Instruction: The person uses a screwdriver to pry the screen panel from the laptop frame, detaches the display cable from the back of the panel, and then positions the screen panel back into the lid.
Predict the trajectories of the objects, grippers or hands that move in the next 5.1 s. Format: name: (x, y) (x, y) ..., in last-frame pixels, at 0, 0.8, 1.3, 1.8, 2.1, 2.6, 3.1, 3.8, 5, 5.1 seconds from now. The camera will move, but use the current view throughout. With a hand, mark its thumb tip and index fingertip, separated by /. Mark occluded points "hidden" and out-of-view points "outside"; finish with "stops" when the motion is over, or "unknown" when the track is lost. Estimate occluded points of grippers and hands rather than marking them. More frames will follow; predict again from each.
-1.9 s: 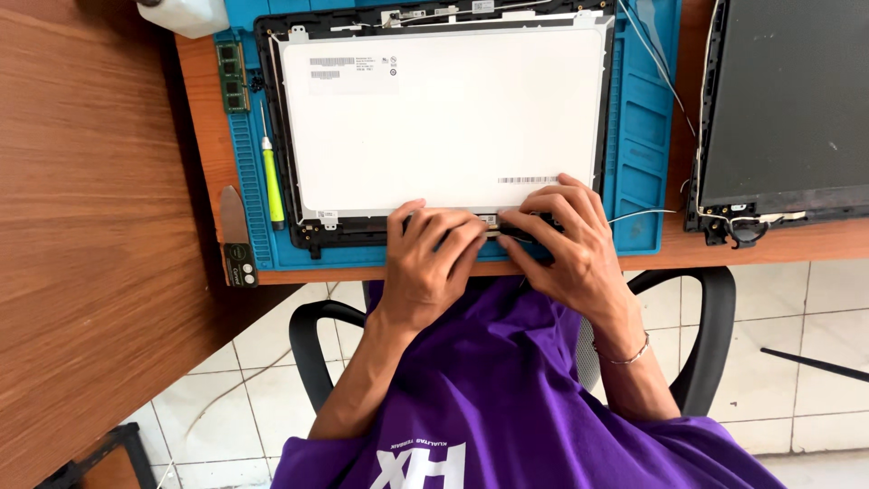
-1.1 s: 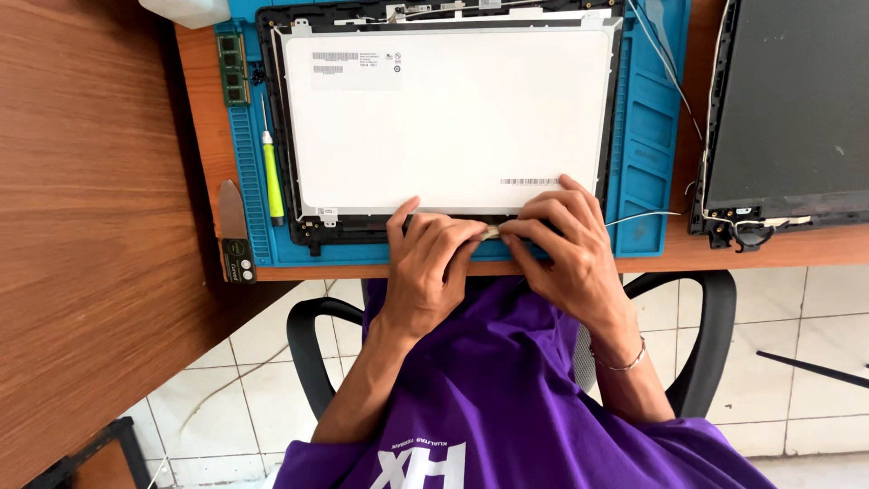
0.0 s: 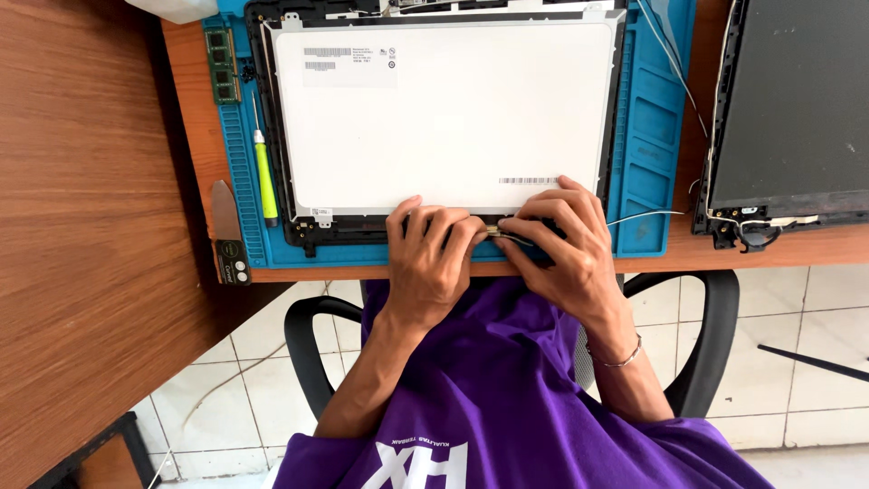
display cable with metal connector: (505, 235) (503, 239) (504, 239) (496, 236) (494, 236) (482, 235) (484, 235) (489, 236) stops
left hand: (483, 228)/(477, 225) (477, 235)/(479, 234) (483, 234)/(479, 232) (478, 217)/(475, 221) (478, 222)/(474, 223) (475, 219)/(474, 218) (478, 220)/(476, 217) (470, 243)/(472, 232) (482, 244)/(483, 229) (479, 243)/(481, 230)
right hand: (499, 240)/(504, 225) (502, 244)/(507, 229) (502, 244)/(508, 232) (502, 245)/(508, 238) (500, 244)/(506, 237) (493, 241)/(493, 237) (497, 237)/(499, 230) (499, 241)/(502, 232) (505, 257)/(500, 246) (503, 259)/(500, 247)

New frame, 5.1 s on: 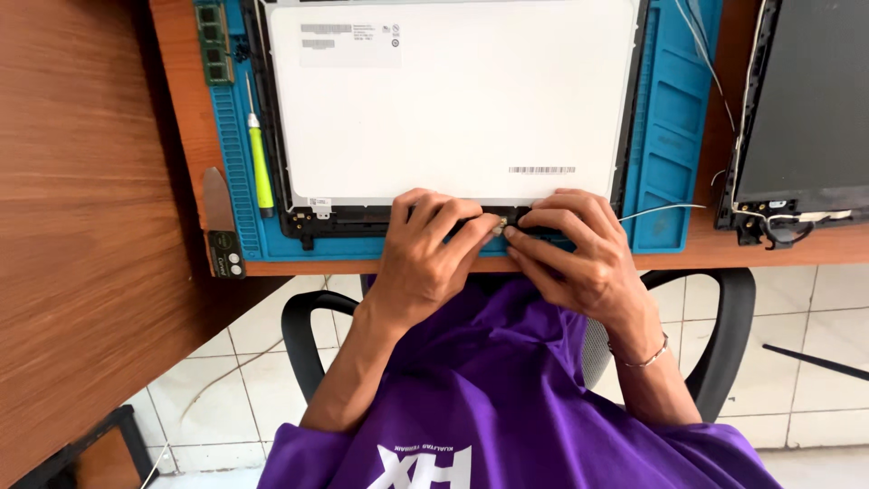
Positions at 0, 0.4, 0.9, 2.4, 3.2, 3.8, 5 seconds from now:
laptop screen panel: (452, 105) (452, 105) (452, 105) (458, 92) (459, 94) (449, 106) (499, 100)
display cable with metal connector: (501, 228) (502, 235) (509, 240) (519, 245) stops
left hand: (489, 233)/(491, 219) (481, 237)/(490, 230) (483, 243)/(490, 237) (315, 179)/(289, 152) (308, 158)/(279, 143) (291, 149)/(288, 127) (333, 157)/(256, 92)
right hand: (513, 250)/(510, 237) (512, 242)/(517, 232) (522, 240)/(528, 231) (627, 180)/(662, 118) (634, 163)/(678, 98) (631, 160)/(673, 96) (692, 176)/(672, 109)

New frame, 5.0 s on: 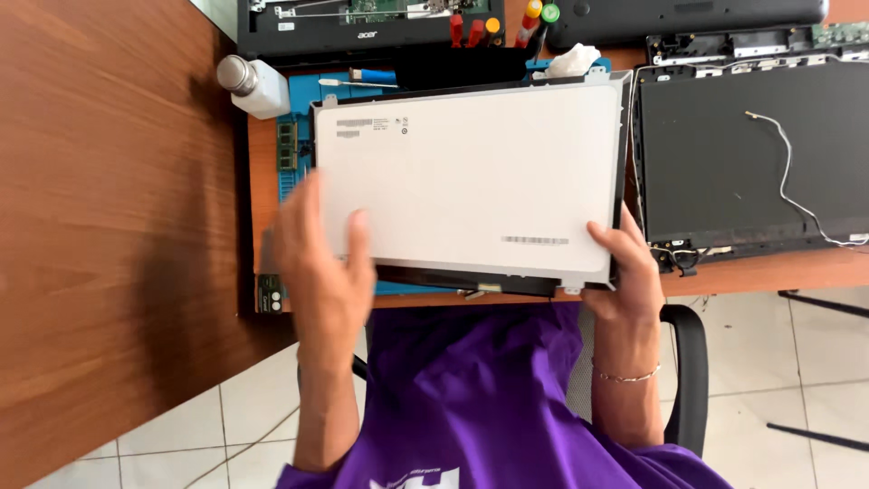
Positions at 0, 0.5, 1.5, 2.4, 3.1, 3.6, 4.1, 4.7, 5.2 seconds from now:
laptop screen panel: (468, 185) (417, 206) (364, 135) (353, 204) (461, 211) (455, 188) (433, 180) (406, 181) (376, 182)
left hand: (364, 214)/(324, 176) (578, 200)/(485, 162) (406, 196)/(389, 200) (175, 221)/(166, 210) (334, 195)/(329, 187) (336, 169)/(334, 166) (314, 176)/(308, 164) (285, 177)/(285, 160) (245, 190)/(245, 173)
right hand: (597, 226)/(579, 188) (523, 251)/(515, 209) (427, 224)/(404, 183) (517, 170)/(504, 163) (585, 191)/(579, 167) (571, 178)/(577, 148) (572, 178)/(571, 153) (544, 269)/(556, 247) (561, 230)/(571, 224)

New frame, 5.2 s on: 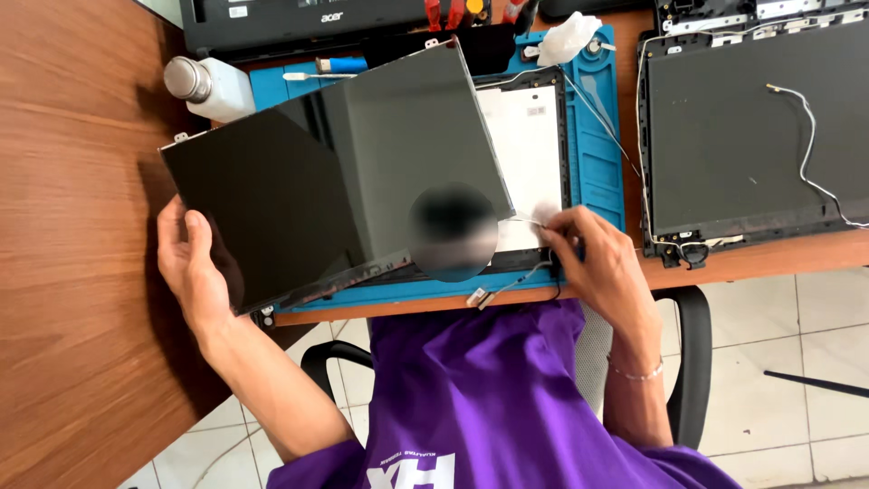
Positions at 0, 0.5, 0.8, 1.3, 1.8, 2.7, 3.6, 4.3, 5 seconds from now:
laptop screen panel: (342, 185) (331, 187) (333, 192) (351, 214) (355, 219) (350, 222) (390, 193) (418, 194) (430, 187)
display cable with metal connector: (508, 285) (466, 307) stops
thin white antenna wire: (602, 125) (593, 176) (598, 178) (585, 163) (577, 159) (560, 117) (558, 238) (539, 283) (539, 283)
left hand: (193, 211)/(192, 189) (171, 230)/(168, 205) (177, 230)/(175, 207) (206, 237)/(201, 212) (213, 244)/(209, 221) (209, 249)/(206, 227) (249, 202)/(245, 182) (289, 194)/(283, 171) (312, 185)/(289, 176)
right hand: (545, 232)/(556, 224) (468, 248)/(480, 247) (519, 263)/(518, 232) (574, 200)/(596, 162) (583, 177)/(596, 143) (568, 86)/(577, 48) (546, 225)/(544, 208) (563, 197)/(561, 174) (553, 181)/(561, 156)

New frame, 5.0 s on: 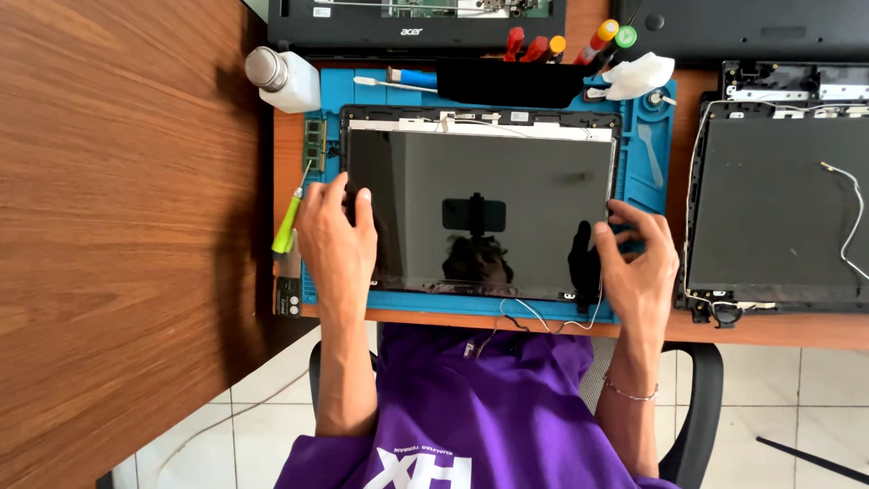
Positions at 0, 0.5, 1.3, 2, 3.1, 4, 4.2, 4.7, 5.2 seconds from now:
left hand: (365, 190)/(344, 177) (370, 191)/(345, 172) (365, 199)/(344, 182) (368, 196)/(349, 178) (372, 199)/(359, 183) stops
right hand: (599, 228)/(612, 205) (599, 221)/(610, 202) (604, 211)/(613, 201) (595, 213)/(593, 204) (620, 223)/(640, 196) (625, 218)/(645, 191) (626, 218)/(646, 191) (626, 223)/(652, 201) (623, 222)/(645, 200)

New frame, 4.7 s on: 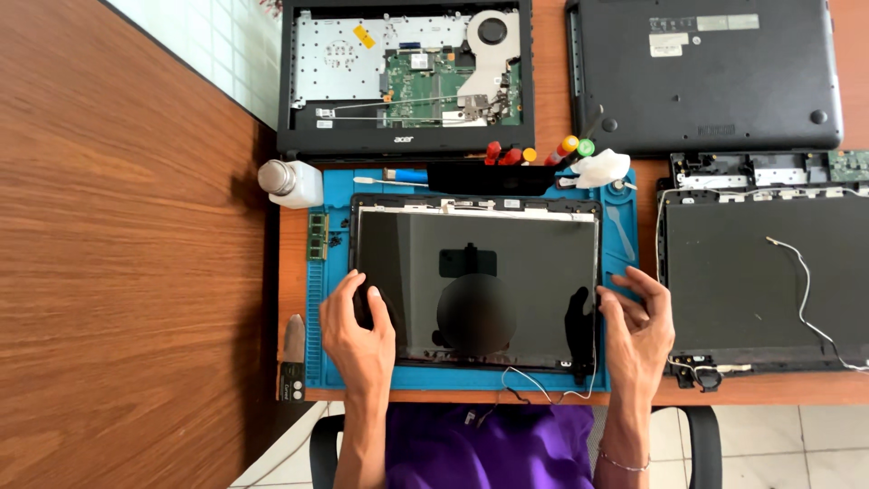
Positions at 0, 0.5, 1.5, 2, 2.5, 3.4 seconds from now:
left hand: (372, 289)/(362, 277) (373, 290)/(360, 275) (380, 292)/(361, 269) (363, 292)/(347, 272) (361, 285)/(347, 260) (343, 305)/(324, 263)
right hand: (608, 294)/(629, 272) (605, 294)/(623, 272) (605, 296)/(616, 278) (600, 302)/(621, 272) (606, 306)/(629, 281) (589, 311)/(599, 247)

